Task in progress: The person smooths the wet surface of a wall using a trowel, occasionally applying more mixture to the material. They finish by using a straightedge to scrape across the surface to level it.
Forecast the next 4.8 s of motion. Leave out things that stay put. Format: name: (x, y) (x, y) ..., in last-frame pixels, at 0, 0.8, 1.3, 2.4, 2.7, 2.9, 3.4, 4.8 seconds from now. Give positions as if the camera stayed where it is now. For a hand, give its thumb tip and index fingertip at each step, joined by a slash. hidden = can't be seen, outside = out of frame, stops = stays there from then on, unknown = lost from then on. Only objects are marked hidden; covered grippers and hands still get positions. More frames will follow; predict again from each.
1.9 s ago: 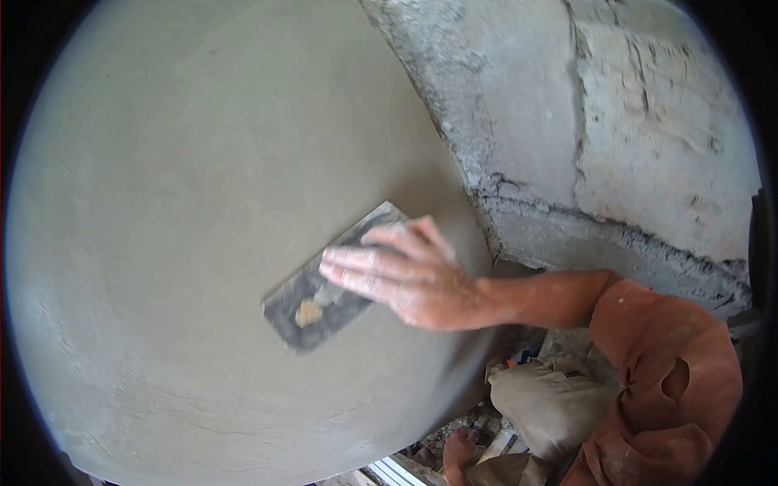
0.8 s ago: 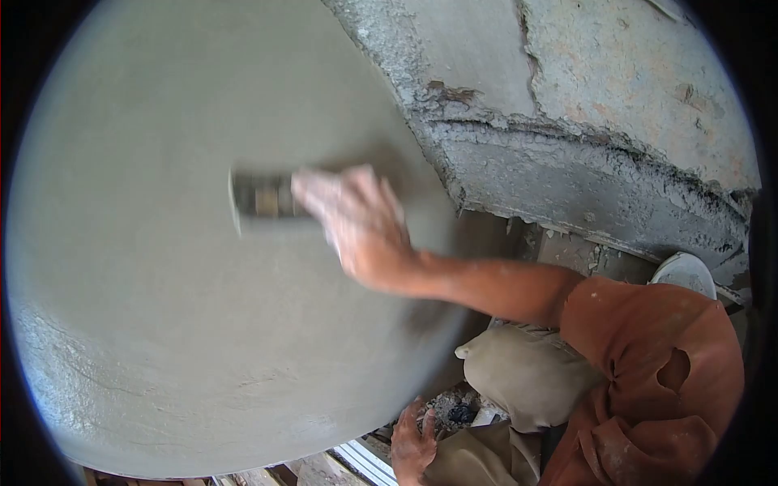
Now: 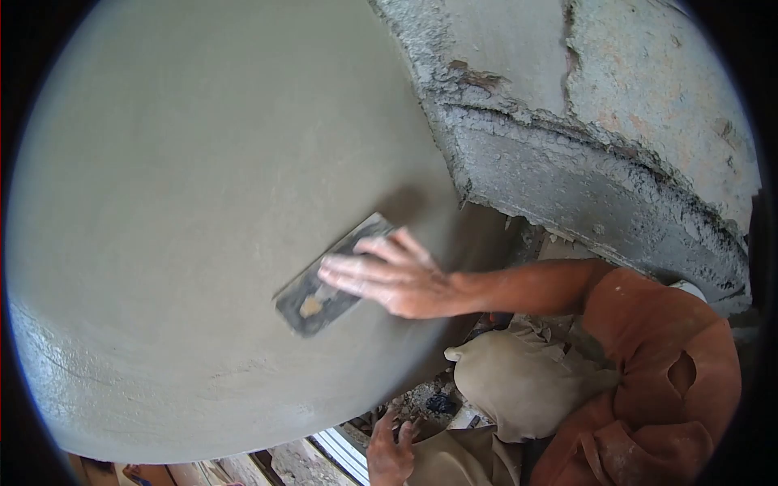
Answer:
rectangular plastering trowel: (338, 275) (399, 164) (390, 233) (408, 238) (464, 195) (444, 200) (469, 192) (438, 154)
left hand: (411, 426)/(394, 411) (397, 445)/(397, 444) (402, 446)/(399, 440) (363, 477)/(370, 473) (368, 480)/(373, 475) (367, 475)/(373, 472) (369, 477)/(374, 472) (363, 476)/(365, 473)
right hand: (368, 271)/(326, 261) (394, 192)/(366, 167) (414, 248)/(399, 220) (422, 260)/(418, 229) (459, 216)/(463, 200) (446, 220)/(452, 199) (463, 208)/(468, 194) (442, 183)/(451, 147)

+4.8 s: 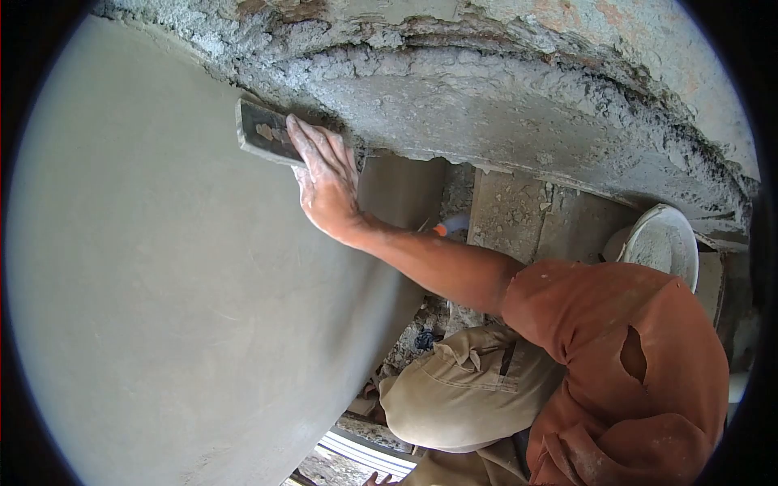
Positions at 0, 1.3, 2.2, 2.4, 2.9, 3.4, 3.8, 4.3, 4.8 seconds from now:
rectangular plastering trowel: (284, 139) (266, 136) (288, 211) (304, 225) (293, 259) (276, 233) (359, 325) (405, 190) (372, 218)
right hand: (305, 171)/(296, 124) (291, 168)/(278, 115) (316, 227)/(293, 190) (334, 230)/(307, 195) (320, 270)/(294, 245) (312, 255)/(285, 221) (374, 318)/(355, 306) (403, 188)/(407, 183) (374, 228)/(385, 222)

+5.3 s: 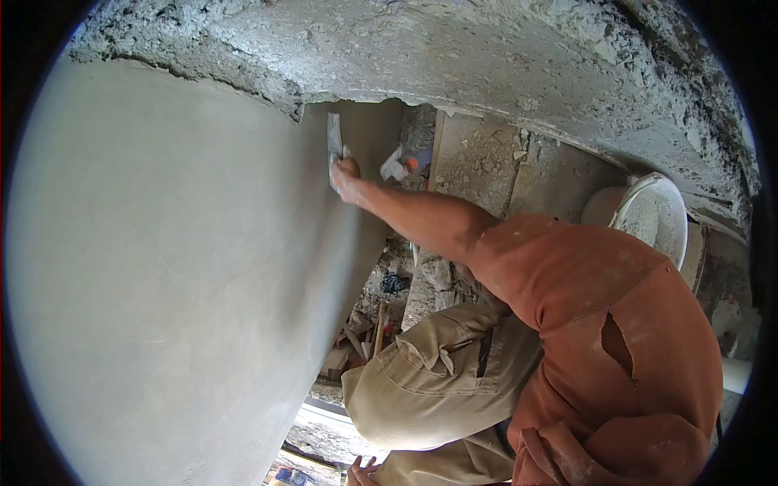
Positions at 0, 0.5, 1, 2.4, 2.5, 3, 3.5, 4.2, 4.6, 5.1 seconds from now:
rectangular plastering trowel: (334, 148) (345, 194) (298, 242) (328, 118) (323, 116) (331, 150) (309, 186) (305, 222) (334, 205) (299, 264)
right hand: (332, 159)/(341, 150) (336, 204)/(344, 198) (306, 257)/(308, 240) (350, 123)/(329, 106) (346, 120)/(324, 104) (349, 151)/(325, 133) (324, 200)/(315, 173) (317, 233)/(321, 211) (331, 208)/(330, 210) (302, 267)/(301, 264)

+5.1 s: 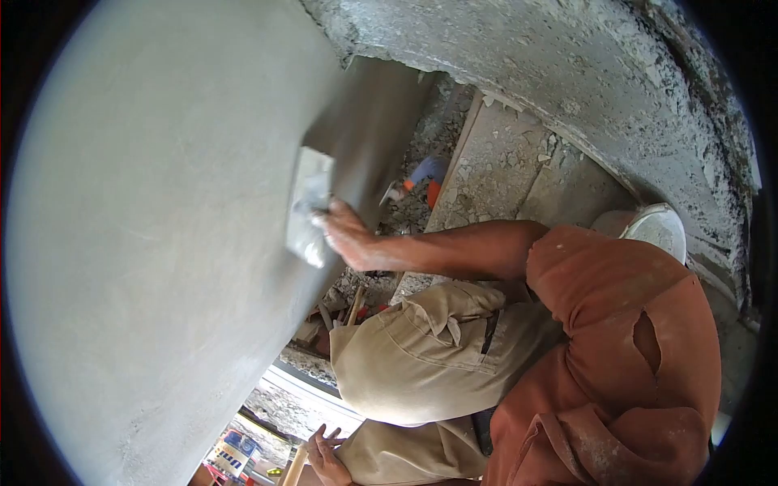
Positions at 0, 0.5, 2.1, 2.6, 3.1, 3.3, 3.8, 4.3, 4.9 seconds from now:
rectangular plastering trowel: (310, 207) (326, 218) (334, 213) (270, 274) (282, 291) (287, 285) (288, 275) (294, 253) (291, 255)
left hand: (317, 437)/(324, 427) (322, 452)/(328, 440) (320, 433)/(321, 423) (197, 473)/outside unknown
right hand: (313, 211)/(310, 208) (317, 219)/(319, 217) (355, 239)/(337, 223) (298, 283)/(276, 270) (305, 297)/(279, 286) (307, 292)/(281, 279) (310, 283)/(283, 267) (313, 265)/(297, 243) (309, 263)/(285, 239)

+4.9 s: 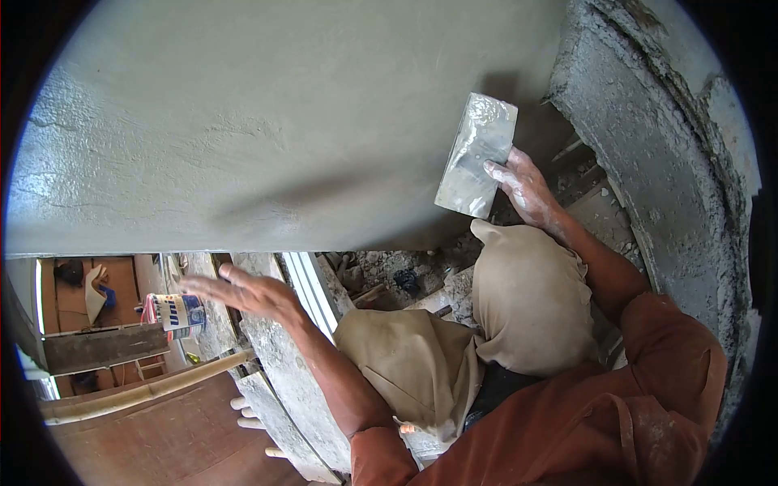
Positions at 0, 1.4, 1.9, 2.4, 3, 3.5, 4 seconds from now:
rectangular plastering trowel: (477, 156) (472, 164) (474, 165) (477, 163) (473, 165) (472, 164) (438, 140)
left hand: (224, 273)/(184, 280) (276, 219)/(229, 209) (279, 218)/(227, 209) (275, 222)/(229, 210) (279, 221)/(233, 209) (280, 217)/(229, 212) (342, 209)/(268, 179)
right hand: (488, 166)/(477, 146) (482, 172)/(471, 157) (483, 172)/(468, 156) (488, 168)/(476, 153) (483, 170)/(471, 155) (483, 170)/(475, 155) (454, 152)/(435, 128)

